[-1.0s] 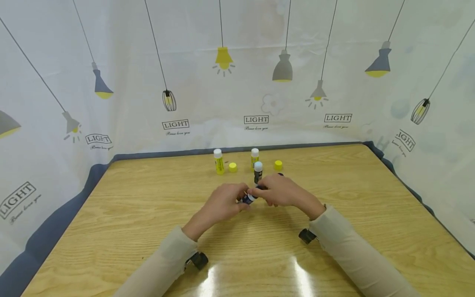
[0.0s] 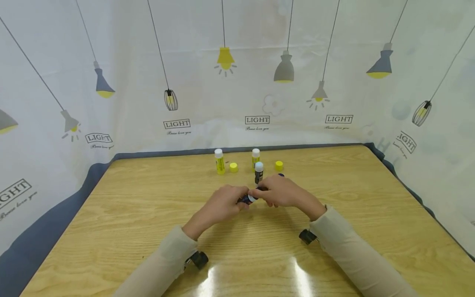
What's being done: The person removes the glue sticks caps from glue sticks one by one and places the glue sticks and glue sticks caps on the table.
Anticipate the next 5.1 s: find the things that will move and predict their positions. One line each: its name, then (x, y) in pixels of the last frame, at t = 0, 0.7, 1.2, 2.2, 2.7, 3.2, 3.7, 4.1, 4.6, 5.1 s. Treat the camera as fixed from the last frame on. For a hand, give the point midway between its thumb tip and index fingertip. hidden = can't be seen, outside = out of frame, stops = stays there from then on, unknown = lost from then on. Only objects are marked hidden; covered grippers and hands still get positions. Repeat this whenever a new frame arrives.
dark blue glue stick: (246, 200) (246, 198) (246, 196) (220, 177) stops
dark blue glue stick cap: (259, 191) (257, 189) (257, 187) (271, 169) (263, 172) (245, 169) (233, 172) (233, 179) stops
left hand: (250, 201) (251, 197) (251, 195) (225, 173) (221, 174) (222, 174) stops
right hand: (255, 195) (255, 192) (253, 190) (265, 171) (258, 173) (241, 169) (231, 171) (232, 177) (233, 176) (240, 165)

